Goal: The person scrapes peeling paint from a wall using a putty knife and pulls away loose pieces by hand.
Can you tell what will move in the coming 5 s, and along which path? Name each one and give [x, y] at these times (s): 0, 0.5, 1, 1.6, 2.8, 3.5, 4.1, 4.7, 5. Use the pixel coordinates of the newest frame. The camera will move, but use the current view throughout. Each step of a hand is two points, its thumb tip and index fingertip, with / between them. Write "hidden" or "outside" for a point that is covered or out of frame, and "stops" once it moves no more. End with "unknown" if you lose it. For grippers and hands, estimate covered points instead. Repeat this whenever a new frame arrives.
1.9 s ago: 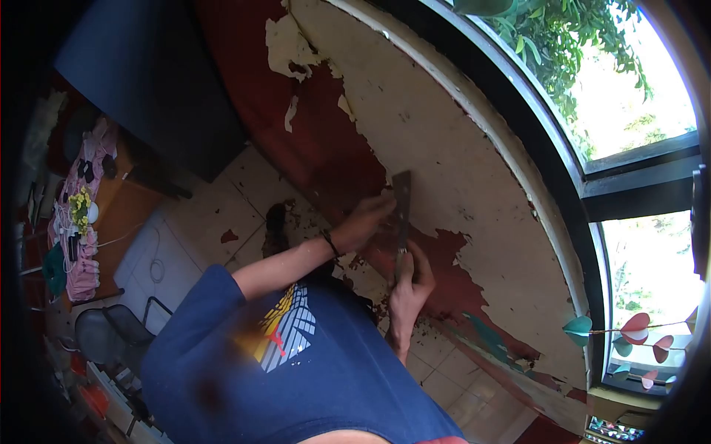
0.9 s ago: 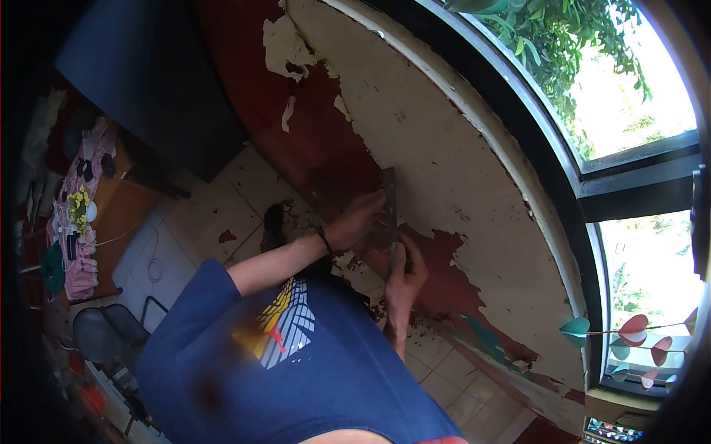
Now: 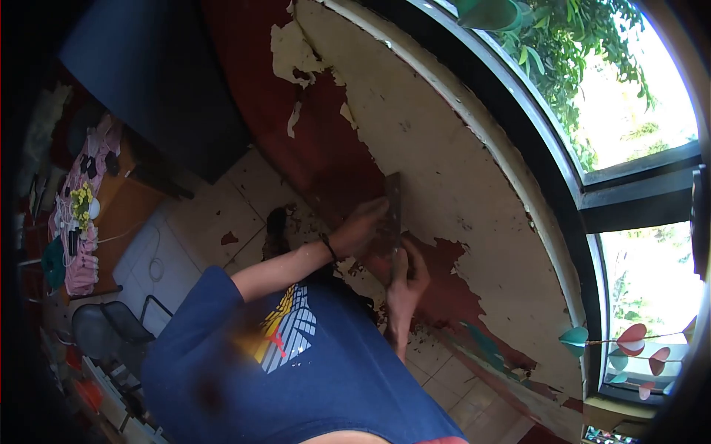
metal putty knife: [396, 229] [391, 223] [397, 232] [392, 228] [393, 228] [369, 219] [371, 210] [361, 221] [357, 222]
left hand: [387, 205]/[398, 210] [381, 196]/[390, 200] [385, 204]/[395, 208] [382, 200]/[392, 202] [377, 195]/[386, 201] [358, 202]/[363, 188] [380, 212]/[373, 160] [368, 219]/[362, 170] [380, 224]/[382, 182]
right hand: [403, 255]/[403, 244] [400, 248]/[398, 238] [399, 257]/[399, 246] [396, 253]/[397, 243] [393, 250]/[394, 241] [375, 233]/[379, 220] [388, 265]/[399, 232] [357, 261]/[367, 235] [355, 246]/[359, 228]

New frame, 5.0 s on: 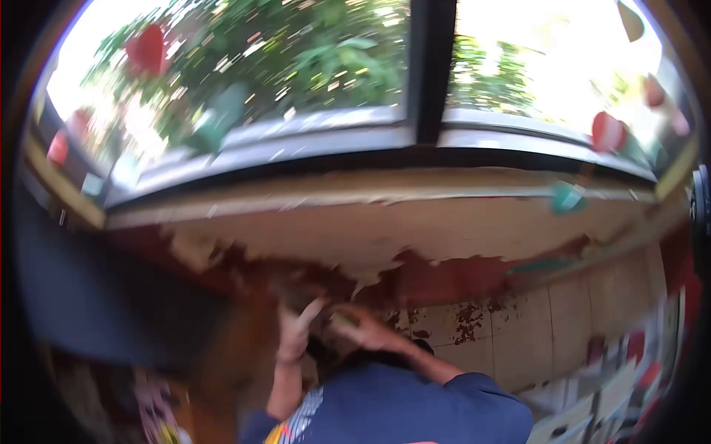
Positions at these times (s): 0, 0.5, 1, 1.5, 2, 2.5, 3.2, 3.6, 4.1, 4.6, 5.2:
metal putty knife: [317, 311] [320, 289] [312, 287] [301, 286] [306, 286] [303, 283] [304, 283] [307, 284] [304, 285] [308, 286] [301, 282]
left hand: [323, 301]/[304, 275] [301, 276]/[307, 269] [294, 275]/[307, 276] [282, 273]/[295, 273] [288, 273]/[299, 274] [283, 271]/[296, 270] [284, 270]/[296, 269] [288, 272]/[298, 273] [287, 272]/[298, 274] [286, 273]/[297, 274] [276, 271]/[288, 270]
right hand: [335, 324]/[329, 311] [333, 309]/[324, 309] [321, 304]/[313, 303] [312, 302]/[305, 300] [314, 300]/[309, 294] [318, 299]/[312, 288] [309, 296]/[305, 282] [317, 300]/[313, 286] [314, 299]/[310, 286] [316, 299]/[312, 287] [311, 296]/[306, 286]

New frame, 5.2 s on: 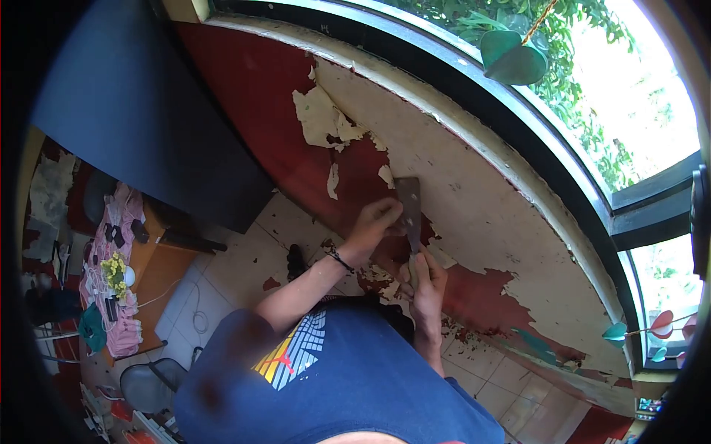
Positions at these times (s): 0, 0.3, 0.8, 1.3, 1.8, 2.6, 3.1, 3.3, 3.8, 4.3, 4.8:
metal putty knife: [413, 233] [409, 231] [410, 229] [407, 221] [407, 225] [409, 223] [410, 225] [407, 221] [410, 224] [407, 212] [406, 223]
left hand: [397, 204]/[406, 211] [398, 206]/[407, 211] [402, 211]/[411, 220] [397, 200]/[407, 211] [397, 203]/[406, 211] [398, 200]/[408, 207] [396, 199]/[407, 205] [398, 197]/[408, 204] [398, 196]/[410, 205] [393, 178]/[408, 187] [393, 192]/[405, 204]
right hand: [418, 256]/[412, 239] [415, 253]/[409, 237] [414, 253]/[408, 236] [413, 245]/[407, 229] [410, 249]/[404, 230] [414, 247]/[408, 229] [413, 249]/[407, 231] [413, 247]/[408, 229] [412, 249]/[407, 229] [414, 238]/[409, 219] [410, 249]/[406, 230]

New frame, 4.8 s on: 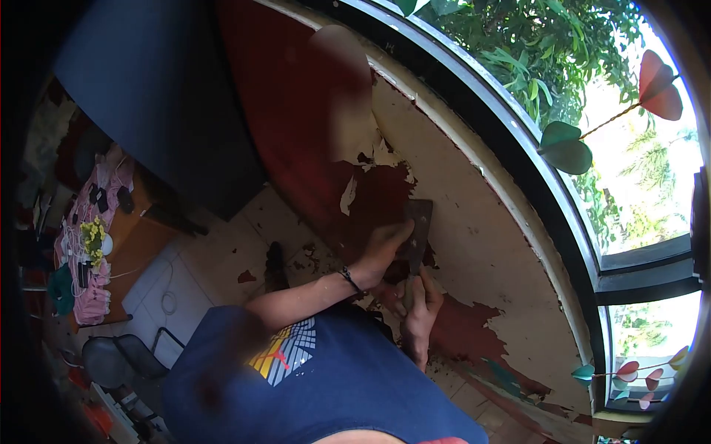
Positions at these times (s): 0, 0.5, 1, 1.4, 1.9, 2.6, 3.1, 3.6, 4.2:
metal putty knife: [417, 253] [450, 266] [421, 263] [414, 257] [416, 246] [417, 251] [418, 248] [413, 268] [423, 249]
left hand: [410, 222]/[419, 234] [401, 202]/[397, 200] [403, 207]/[395, 199] [407, 223]/[417, 236] [414, 209]/[424, 223] [417, 211]/[427, 225] [413, 207]/[424, 221] [357, 178]/[368, 188] [411, 216]/[423, 225]
right hand: [416, 278]/[414, 259] [447, 296]/[445, 278] [420, 289]/[426, 269] [411, 284]/[414, 265] [415, 268]/[412, 248] [417, 274]/[411, 254] [414, 275]/[413, 253] [423, 295]/[419, 274] [423, 277]/[421, 253]

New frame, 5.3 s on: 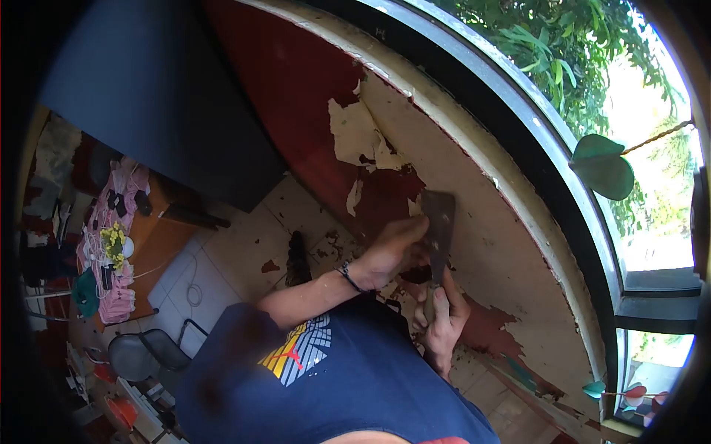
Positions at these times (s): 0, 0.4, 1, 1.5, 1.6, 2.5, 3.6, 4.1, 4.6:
metal putty knife: [438, 255] [437, 259] [437, 257] [437, 259] [432, 251] [427, 245] [417, 230] [425, 243] [436, 255]
left hand: [424, 223]/[438, 228] [424, 221]/[442, 231] [422, 213]/[443, 226] [426, 212]/[444, 223] [422, 207]/[439, 217] [412, 200]/[431, 216] [402, 185]/[416, 196] [410, 196]/[423, 208] [423, 212]/[433, 223]
right hand: [438, 288]/[438, 261] [435, 294]/[435, 268] [437, 290]/[436, 262] [434, 292]/[437, 265] [431, 280]/[433, 252] [427, 280]/[431, 253] [416, 267]/[417, 240] [425, 278]/[425, 253] [435, 287]/[437, 263]

